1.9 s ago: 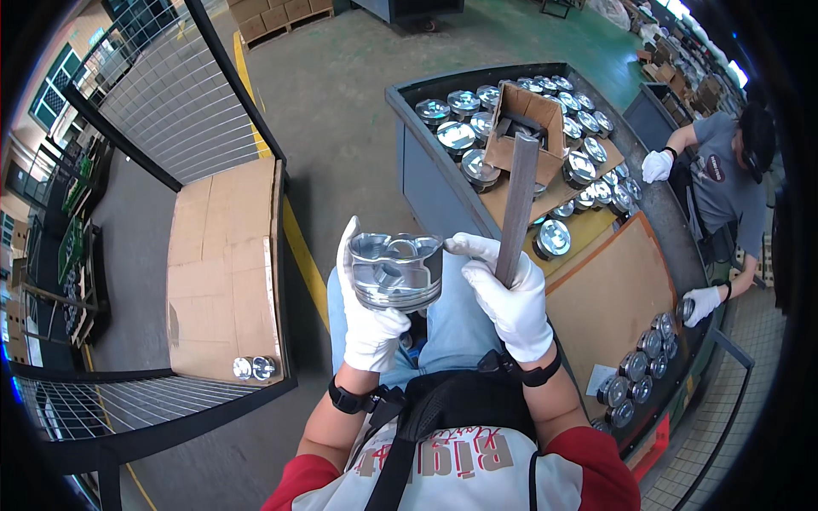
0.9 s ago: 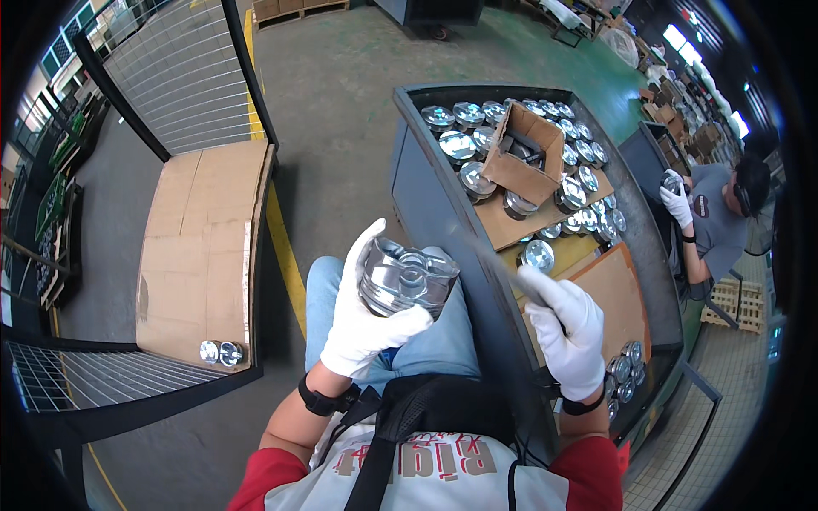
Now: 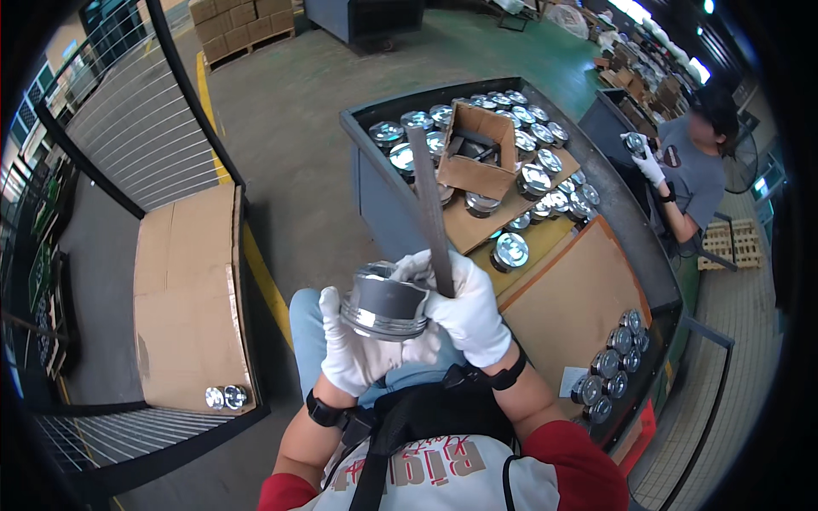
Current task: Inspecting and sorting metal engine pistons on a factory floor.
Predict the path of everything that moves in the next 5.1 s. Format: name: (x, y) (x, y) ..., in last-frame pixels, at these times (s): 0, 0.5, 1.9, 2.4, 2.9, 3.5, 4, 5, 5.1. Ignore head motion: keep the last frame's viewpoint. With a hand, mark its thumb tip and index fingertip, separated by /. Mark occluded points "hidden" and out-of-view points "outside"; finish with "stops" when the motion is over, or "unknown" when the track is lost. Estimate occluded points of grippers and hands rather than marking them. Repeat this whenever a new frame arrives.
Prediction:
shiny metal piston: (386, 301) (374, 296) (359, 303) (333, 316) (331, 334) (337, 328) (344, 309) (326, 317) (323, 317)
flat metal file: (432, 215) (454, 218) (491, 221) (491, 219) (489, 215) (492, 216) (489, 215) stops
left hand: (307, 293)/(407, 274) (371, 331)/(345, 257) (390, 347)/(337, 261) (326, 339)/(319, 263) (273, 331)/(316, 278) (342, 369)/(316, 285) (388, 353)/(297, 278) (343, 366)/(307, 268) (330, 359)/(315, 265)
right hand: (418, 296)/(406, 266) (420, 292)/(415, 255) (444, 292)/(441, 262) (448, 289)/(444, 258) (448, 285)/(443, 254) (451, 286)/(447, 256) (451, 286)/(445, 255) stops

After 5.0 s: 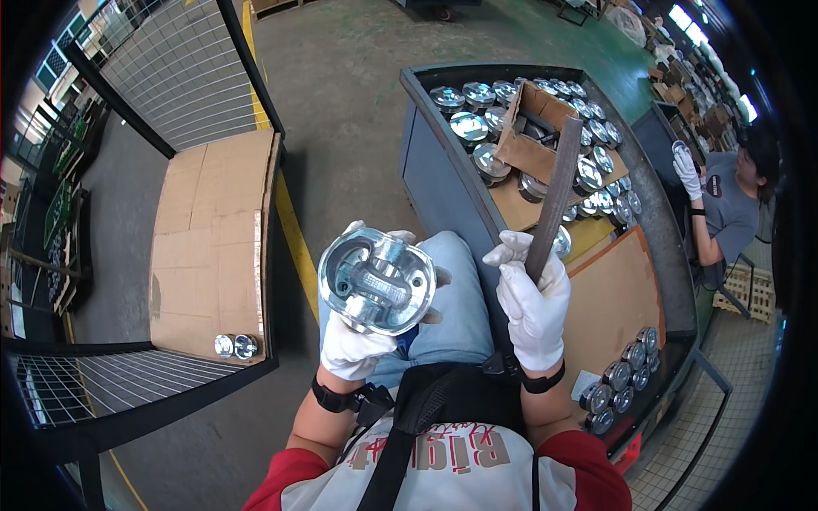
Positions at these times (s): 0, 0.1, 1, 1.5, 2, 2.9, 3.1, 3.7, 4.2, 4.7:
shiny metal piston: (377, 281) (373, 281) (339, 296) (343, 316) (338, 262) (353, 278) (341, 279) (319, 285) (337, 276) (340, 262)
flat metal file: (553, 204) (554, 205) (544, 197) (509, 200) (506, 205) (393, 280) (389, 298) (361, 285) (390, 233) (549, 124)
left hand: (391, 339)/(361, 224) (378, 330)/(370, 222) (320, 281)/(391, 230) (325, 284)/(416, 265) (320, 259)/(389, 242) (300, 269)/(406, 261) (290, 275)/(388, 266) (260, 319)/(355, 249) (325, 259)/(390, 261) (303, 264)/(377, 252)
right hand: (506, 270)/(504, 237) (505, 270)/(504, 237) (500, 269)/(497, 235) (515, 260)/(517, 220) (513, 268)/(516, 222) (455, 313)/(436, 281) (457, 324)/(434, 292) (432, 325)/(411, 286) (450, 274)/(441, 238) (569, 144)/(563, 126)

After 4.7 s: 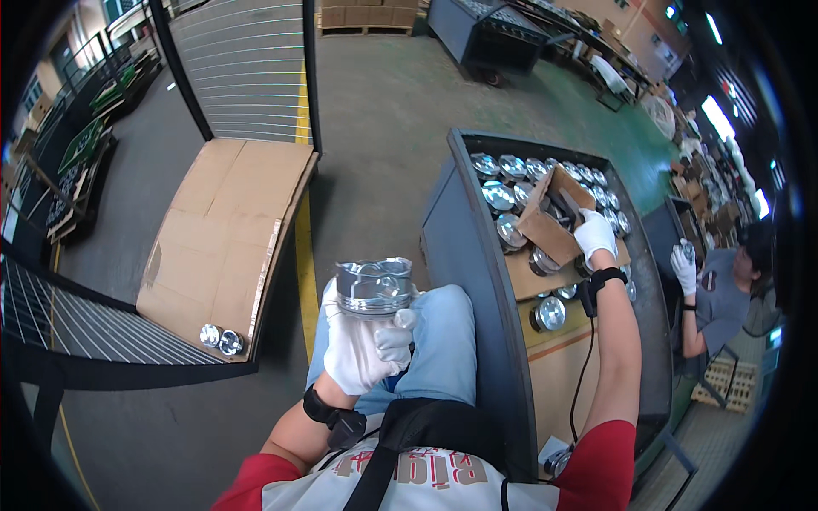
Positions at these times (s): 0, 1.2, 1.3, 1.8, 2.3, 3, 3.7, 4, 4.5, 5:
shiny metal piston: (374, 286) (479, 305) (480, 310) (488, 321) (479, 312) (458, 308) (453, 307) (457, 310) stops
left hand: (339, 279)/(411, 285) (482, 288)/(471, 262) (451, 266)/(461, 266) (454, 309)/(463, 284) (434, 279)/(457, 275) (410, 273)/(478, 303) (463, 348)/(421, 256) (475, 364)/(422, 253) (466, 343)/(435, 263) (434, 305)/(434, 263)
right hand: (585, 227)/(583, 209) (501, 316)/(483, 296) (505, 323)/(489, 302) (515, 322)/(497, 317) (502, 323)/(487, 296) (492, 319)/(486, 296) (460, 334)/(486, 284) (457, 335)/(509, 277) (454, 342)/(506, 284) (459, 337)/(487, 292)

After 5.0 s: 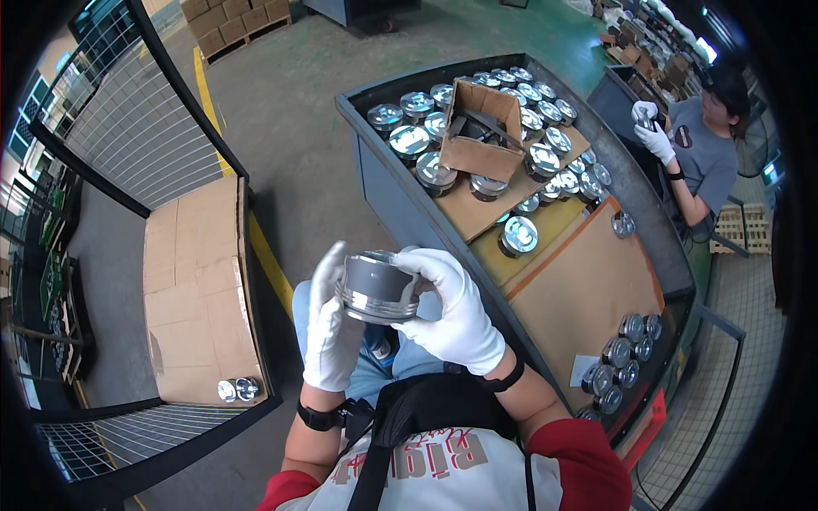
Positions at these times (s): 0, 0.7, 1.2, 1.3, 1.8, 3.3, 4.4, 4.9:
shiny metal piston: (380, 287) (370, 289) (364, 297) (363, 297) (372, 303) (356, 292) (350, 316) (353, 304)
left hand: (338, 305)/(344, 251) (405, 335)/(330, 245) (411, 341)/(317, 251) (407, 348)/(316, 252) (387, 353)/(346, 253) (374, 349)/(322, 253) (354, 352)/(334, 268) (350, 345)/(337, 262)
right hand: (399, 316)/(399, 262) (399, 315)/(398, 255) (395, 320)/(394, 273) (398, 319)/(393, 281) (397, 331)/(387, 292) (377, 328)/(396, 260) (368, 359)/(372, 284) (368, 349)/(386, 267)

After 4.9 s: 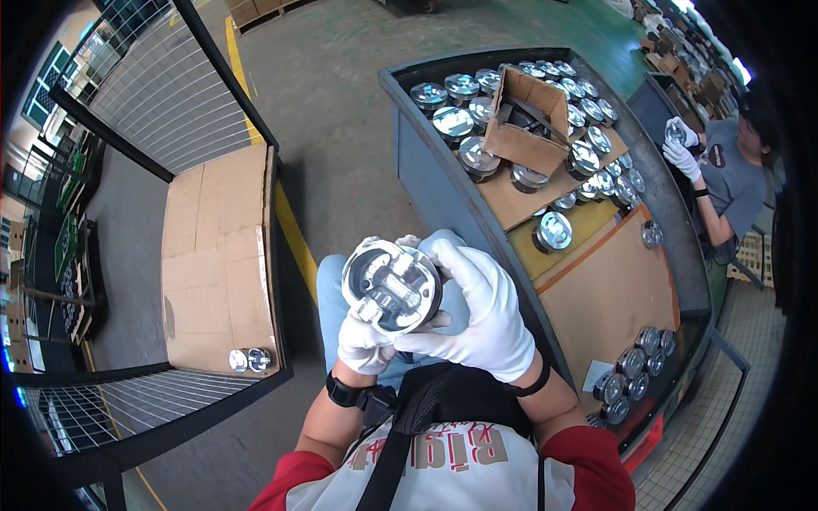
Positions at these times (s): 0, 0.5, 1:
shiny metal piston: (392, 287) (488, 294) (593, 296)
left hand: (386, 330)/(377, 242) (452, 355)/(436, 253) (402, 341)/(405, 289)
right hand: (403, 336)/(433, 252) (477, 321)/(506, 238) (583, 293)/(600, 277)

